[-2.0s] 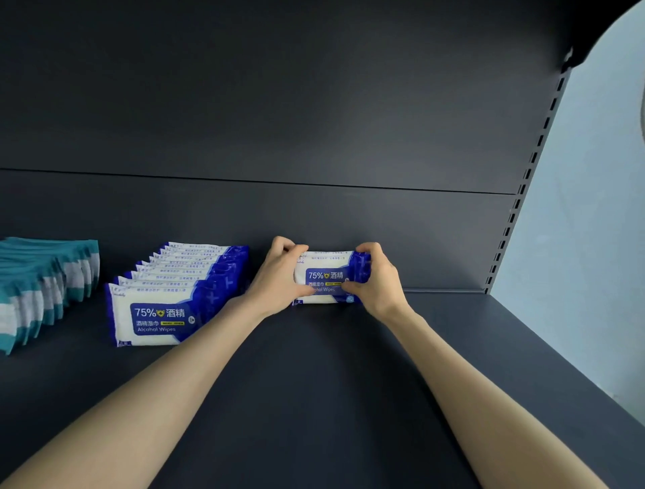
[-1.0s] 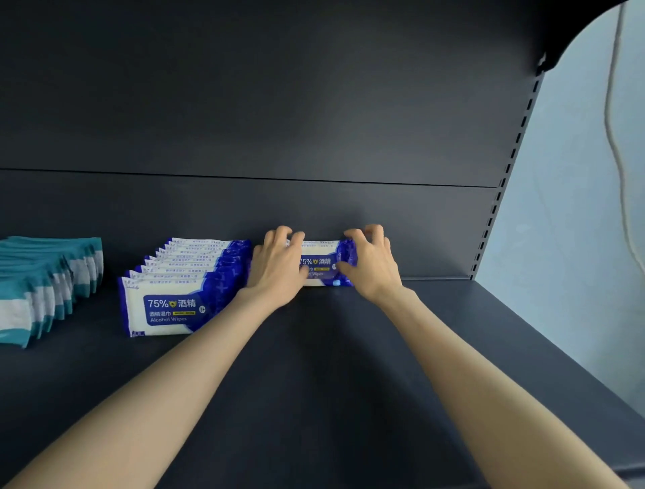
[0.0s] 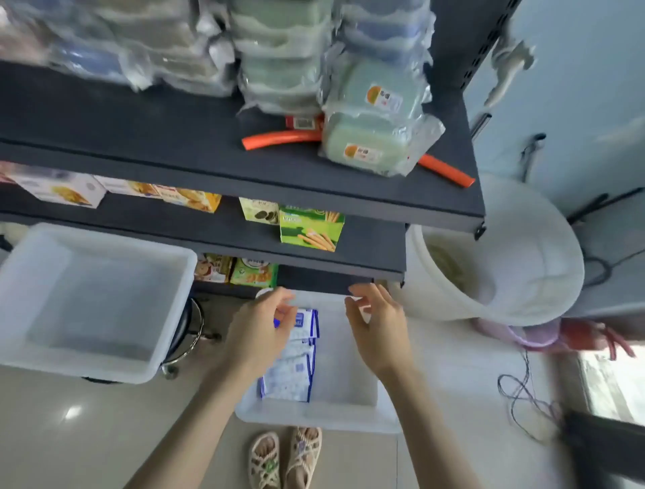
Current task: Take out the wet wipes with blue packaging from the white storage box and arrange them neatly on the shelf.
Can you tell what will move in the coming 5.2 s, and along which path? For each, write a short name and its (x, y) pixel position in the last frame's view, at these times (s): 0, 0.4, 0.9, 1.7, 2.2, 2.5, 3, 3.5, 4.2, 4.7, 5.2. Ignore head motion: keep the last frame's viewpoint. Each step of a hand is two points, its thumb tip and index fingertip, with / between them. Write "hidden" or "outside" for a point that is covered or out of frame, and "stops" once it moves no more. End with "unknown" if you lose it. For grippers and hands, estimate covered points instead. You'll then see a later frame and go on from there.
blue and white wet wipes pack: (286, 377) (286, 377) (292, 375) (334, 366) (335, 333) (366, 245) hidden hidden outside outside outside
blue and white wet wipes pack: (296, 351) (296, 351) (296, 351) (298, 355) (290, 352) (285, 306) hidden outside outside outside outside
left hand: (291, 307)/(295, 298) (281, 368)/(276, 357) (290, 373)/(275, 360) (296, 354)/(287, 347) (297, 338)/(291, 333) (271, 260)/(288, 218) unknown
right hand: (350, 297)/(347, 290) (313, 366)/(311, 363) (293, 381)/(309, 372) (334, 377)/(341, 372) (328, 362)/(341, 336) (372, 255)/(368, 223) unknown

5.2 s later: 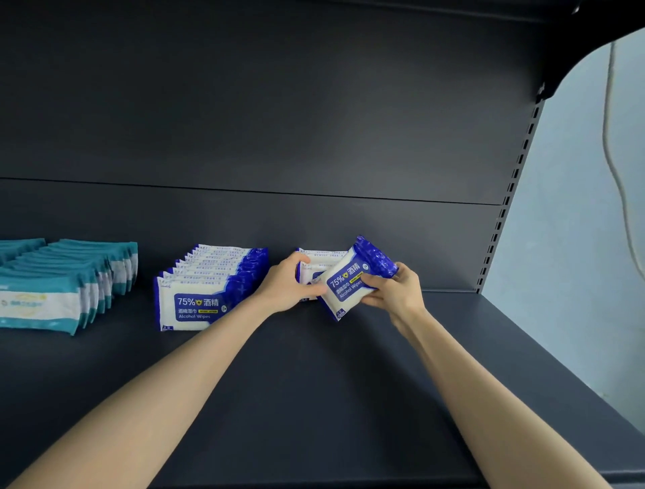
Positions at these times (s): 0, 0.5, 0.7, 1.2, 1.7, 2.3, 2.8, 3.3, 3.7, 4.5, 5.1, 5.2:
blue and white wet wipes pack: (353, 279) (336, 283) (331, 281) (330, 279) (330, 278) (335, 281) stops
blue and white wet wipes pack: (316, 276) (327, 258) (327, 258) (327, 258) (327, 258) hidden hidden hidden hidden hidden hidden hidden
left hand: (327, 286)/(311, 261) (316, 285)/(314, 254) (312, 277)/(312, 252) (315, 285)/(314, 242) (312, 282)/(313, 242) (346, 303)/(347, 284) outside outside outside outside outside outside
right hand: (362, 275)/(374, 268) (347, 293)/(356, 283) (341, 293)/(362, 274) (338, 290)/(355, 252) (338, 288)/(352, 247) (415, 297)/(414, 276) outside outside outside outside outside outside

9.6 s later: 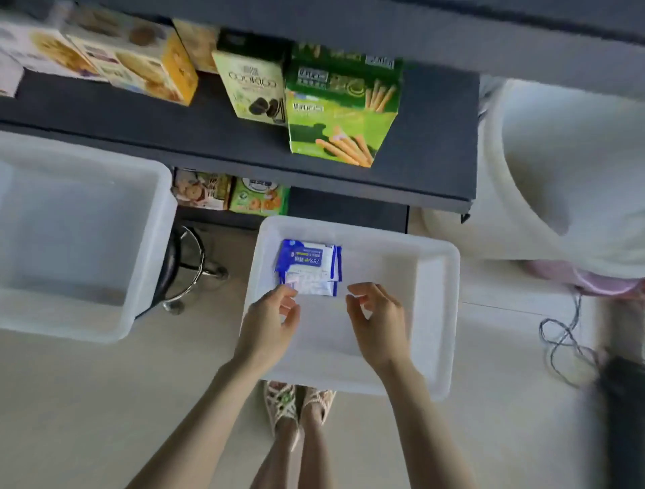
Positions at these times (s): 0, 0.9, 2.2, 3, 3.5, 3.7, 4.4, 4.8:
blue and white wet wipes pack: (305, 258) (309, 273) (452, 391) hidden hidden hidden hidden hidden
blue and white wet wipes pack: hidden (312, 255) (600, 327) hidden hidden hidden hidden hidden
left hand: (295, 306)/(295, 296) (303, 280)/(296, 281) (469, 480)/(404, 404) unknown
right hand: (351, 297)/(349, 288) (318, 280)/(329, 277) unknown

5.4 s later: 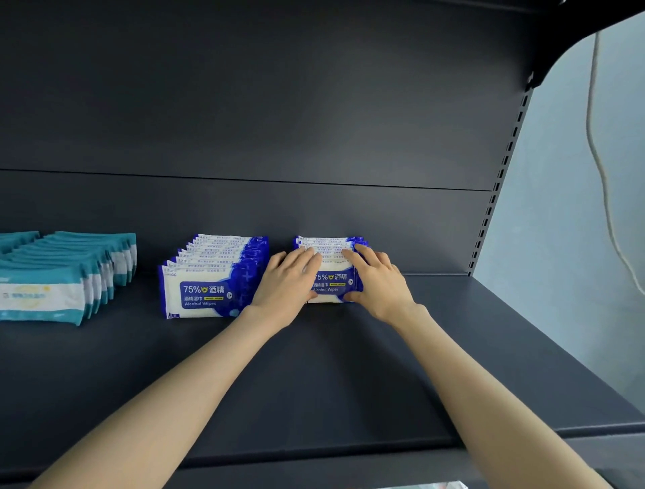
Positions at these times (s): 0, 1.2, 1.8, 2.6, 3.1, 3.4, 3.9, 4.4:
blue and white wet wipes pack: outside outside outside outside outside hidden (345, 426) (312, 297)
blue and white wet wipes pack: outside outside outside outside outside outside (440, 422) (376, 294)
left hand: (318, 287)/(319, 246) outside outside outside outside unknown
right hand: (342, 291)/(346, 243) outside outside outside outside outside (455, 403)/(439, 383) (379, 282)/(379, 266)

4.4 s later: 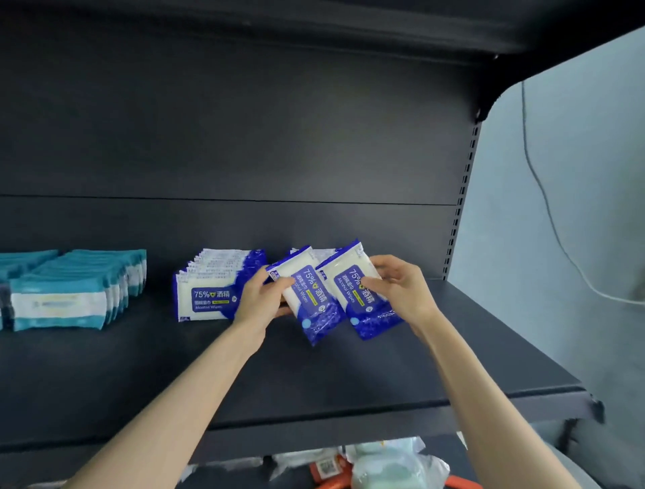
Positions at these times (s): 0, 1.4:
blue and white wet wipes pack: (306, 295) (320, 269)
blue and white wet wipes pack: (359, 289) (324, 289)
left hand: (292, 278)/(290, 272) (309, 303)/(289, 272)
right hand: (361, 279)/(361, 267) (337, 300)/(335, 257)

